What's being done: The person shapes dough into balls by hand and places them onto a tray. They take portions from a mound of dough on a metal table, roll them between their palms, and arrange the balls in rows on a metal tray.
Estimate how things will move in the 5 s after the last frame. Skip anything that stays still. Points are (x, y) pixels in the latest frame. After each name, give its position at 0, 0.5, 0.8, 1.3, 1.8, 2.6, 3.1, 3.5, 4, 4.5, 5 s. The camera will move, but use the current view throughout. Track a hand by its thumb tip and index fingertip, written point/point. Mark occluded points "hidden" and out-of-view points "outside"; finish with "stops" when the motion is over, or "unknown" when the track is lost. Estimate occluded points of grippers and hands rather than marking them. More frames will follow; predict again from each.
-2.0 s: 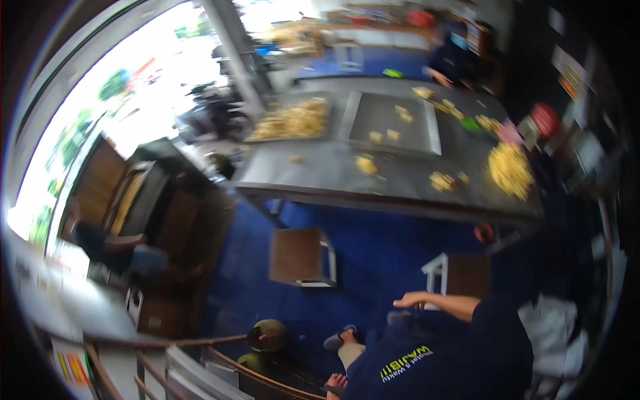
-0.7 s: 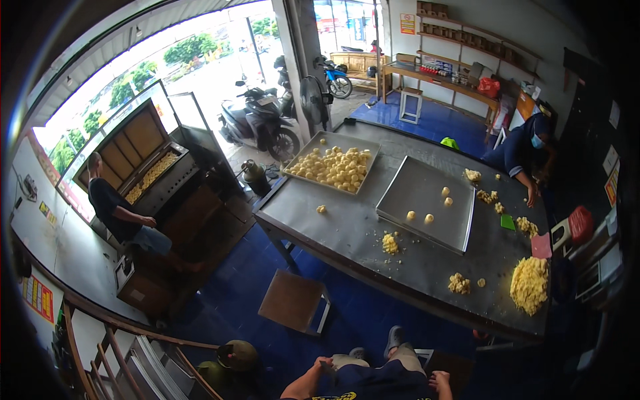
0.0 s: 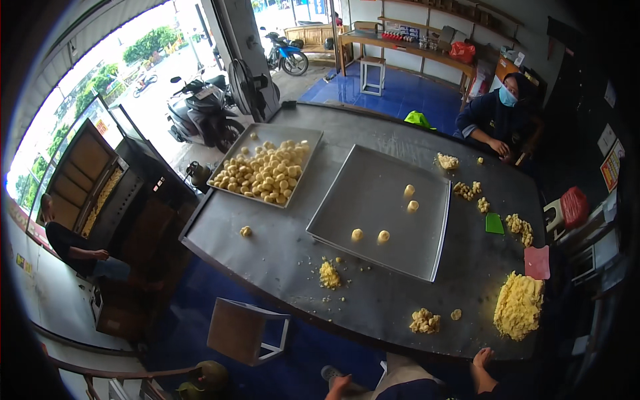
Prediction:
small pile of dough pieces: (425, 321) (425, 321) (425, 321) (425, 321) (425, 321) (429, 320) (447, 308) stops
round dough piece: (456, 314) (456, 314) (456, 314) (456, 314) (456, 314) (456, 314) (456, 314) (456, 315) (456, 315) (454, 329) (460, 328)
left hand: (352, 373)/(350, 377) (387, 358)/(382, 361) (392, 353)/(387, 357) (396, 350)/(390, 354) (387, 375)/(379, 374) (426, 312)/(407, 299) (434, 293)/(429, 284) (441, 305)/(445, 298) (450, 305)/(445, 301) (446, 321)/(449, 314) (456, 320)/(457, 311)
right hand: (483, 350)/(484, 351) (482, 342)/(486, 341) (480, 341)/(486, 341) (481, 342)/(485, 342) (472, 344)/(475, 341) (467, 345)/(470, 341) (465, 344)/(468, 342) (496, 333)/(515, 331) (504, 328)/(511, 326) (497, 332)/(502, 327) (501, 322)/(511, 319)

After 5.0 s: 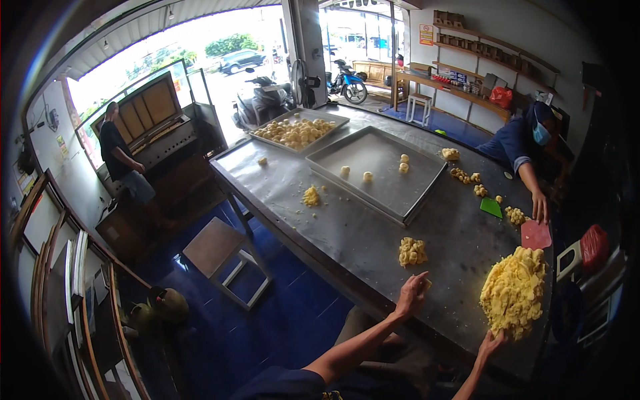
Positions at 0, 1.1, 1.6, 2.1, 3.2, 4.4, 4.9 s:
round dough piece: (427, 285) (419, 286) (420, 285) (419, 279) (402, 278) (383, 268) (384, 269)
yellow filling portion: hidden (475, 330) (445, 319) hidden (451, 316) (403, 305) (437, 308)
left hand: (426, 285)/(427, 272) (410, 288)/(412, 282) (410, 287)/(411, 280) (409, 281)/(409, 274) (394, 279)/(395, 272) (372, 271)/(373, 262) (371, 272)/(374, 263)
right hand: (490, 332)/(504, 328) (475, 333)/(481, 321) (451, 324)/(447, 315) (444, 300)/(438, 290) (451, 326)/(450, 308) (408, 312)/(402, 309) (441, 316)/(438, 302)

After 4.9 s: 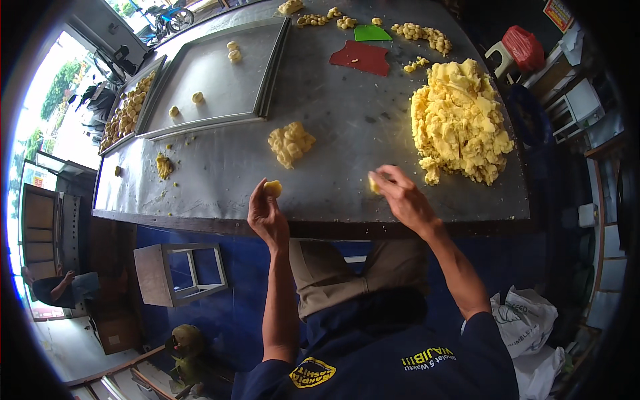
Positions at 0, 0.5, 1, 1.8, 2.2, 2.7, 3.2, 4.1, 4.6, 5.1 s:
round dough piece: (272, 188) (265, 191) (254, 193) (274, 190) (264, 200) (371, 215) (389, 198) hidden hidden hidden
yellow filling portion: (375, 184) (347, 197) (347, 207) (367, 194) (378, 190) (392, 184) (381, 180) hidden hidden hidden
left hand: (269, 193)/(263, 180) (267, 194)/(264, 181) (272, 194)/(267, 180) (276, 190)/(274, 180) (280, 188)/(277, 178) (365, 182)/(360, 171) (373, 182)/(371, 181) (372, 207)/(370, 194) (371, 200)/(367, 187) (368, 181)/(368, 190)
right hand: (387, 191)/(372, 177) (357, 205)/(340, 198) (356, 217)/(340, 210) (377, 203)/(368, 178) (378, 194)/(368, 185) (396, 194)/(396, 176) (387, 188)/(385, 174) (367, 198)/(372, 173) (370, 202)/(368, 192) (426, 177)/(426, 161)

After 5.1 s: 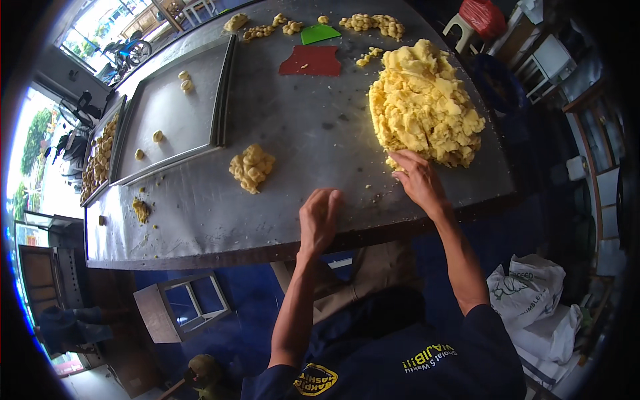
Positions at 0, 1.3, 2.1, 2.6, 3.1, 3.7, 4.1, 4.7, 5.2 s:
small pile of dough pieces: (252, 168) (252, 168) (252, 168) (259, 163) (284, 166) stops
round dough piece: hidden hidden hidden hidden hidden hidden (268, 167) (274, 217) hidden
yellow filling portion: (393, 163) (382, 178) (395, 173) (400, 172) (398, 173) (397, 170) (391, 171) (404, 188) (401, 170)
left hand: (335, 191)/(338, 199) (311, 159)/(307, 159) (243, 186)/(240, 171) (264, 159)/(242, 162) (285, 174)/(267, 156) (269, 172)/(264, 166) (266, 166)/(260, 168) (279, 214)/(272, 196) (337, 173)/(325, 162)
right hand: (397, 173)/(394, 156) (383, 187)/(380, 169) (401, 184)/(398, 165) (396, 188)/(391, 170) (401, 184)/(400, 164) (403, 180)/(399, 159) (396, 181)/(392, 166) (408, 199)/(400, 178) (404, 178)/(398, 161)

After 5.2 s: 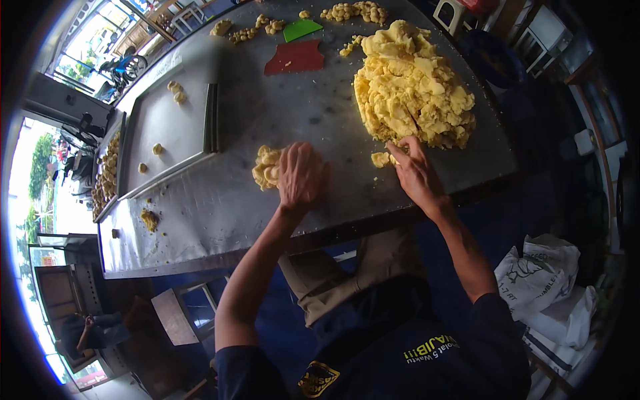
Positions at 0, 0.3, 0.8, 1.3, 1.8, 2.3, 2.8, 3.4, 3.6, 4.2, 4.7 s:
round dough piece: hidden hidden hidden (329, 201) (330, 196) hidden hidden hidden (326, 191) (329, 197) (166, 137)
yellow filling portion: (396, 157) (399, 161) (403, 169) (379, 184) (338, 196) hidden hidden hidden hidden hidden hidden
small yellow filling lump: (380, 159) (380, 159) (380, 159) (380, 159) (380, 159) (380, 159) (398, 147) (405, 148) (407, 149) hidden hidden
left hand: (329, 166)/(317, 157) (338, 176)/(326, 159) (321, 179)/(312, 172) (325, 192)/(323, 188) (348, 200)/(338, 191) (353, 204)/(348, 196) (326, 185)/(334, 185) (334, 186)/(332, 179) (321, 180)/(321, 176) (320, 201)/(321, 187) (263, 179)/(262, 171)
right hand: (400, 166)/(391, 148) (399, 190)/(387, 174) (404, 176)/(395, 166) (383, 196)/(377, 174) (343, 205)/(335, 191) (347, 201)/(336, 173) (407, 154)/(404, 140) (415, 146)/(416, 134) (413, 165)/(409, 147) (415, 161)/(421, 140) (404, 160)/(411, 139)

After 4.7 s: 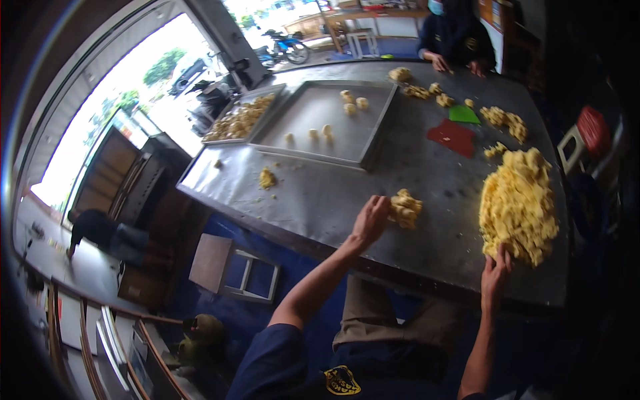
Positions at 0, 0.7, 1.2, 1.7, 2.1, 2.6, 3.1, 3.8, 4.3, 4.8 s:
round dough piece: hidden (393, 207) (418, 242) (420, 245) (421, 247) (422, 250) (453, 252) (441, 259) (436, 256) (431, 253)
left hand: (387, 212)/(389, 206) (393, 203)/(389, 200) (415, 246)/(415, 238) (446, 234)/(445, 221) (439, 238)/(437, 230) (421, 248)/(417, 240) (449, 251)/(451, 250) (445, 267)/(446, 255) (448, 250)/(442, 258) (439, 252)/(437, 252)
right hand: (490, 258)/(503, 244) (497, 259)/(502, 248) (495, 272)/(500, 256) (497, 263)/(499, 251) (497, 285)/(497, 267) (463, 244)/(459, 234) (457, 264)/(461, 248) (448, 261)/(455, 246) (502, 238)/(517, 220) (484, 248)/(492, 240)

